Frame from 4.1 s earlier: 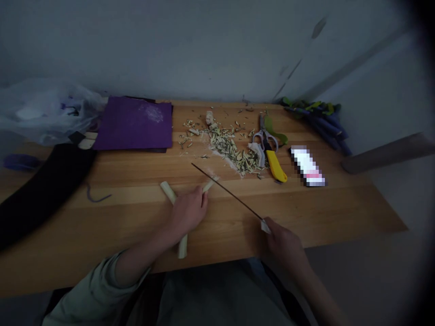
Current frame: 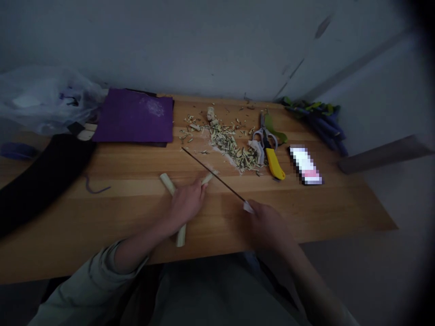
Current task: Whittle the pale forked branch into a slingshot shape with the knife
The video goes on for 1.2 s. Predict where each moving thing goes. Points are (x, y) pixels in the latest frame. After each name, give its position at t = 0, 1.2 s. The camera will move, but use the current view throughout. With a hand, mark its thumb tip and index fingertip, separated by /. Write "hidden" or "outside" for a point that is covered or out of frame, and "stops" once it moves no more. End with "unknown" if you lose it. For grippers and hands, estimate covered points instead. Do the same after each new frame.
thin saw blade with white-wrapped grip: (217, 177) (225, 185)
right hand: (252, 212)/(245, 214) (258, 220)/(250, 219)

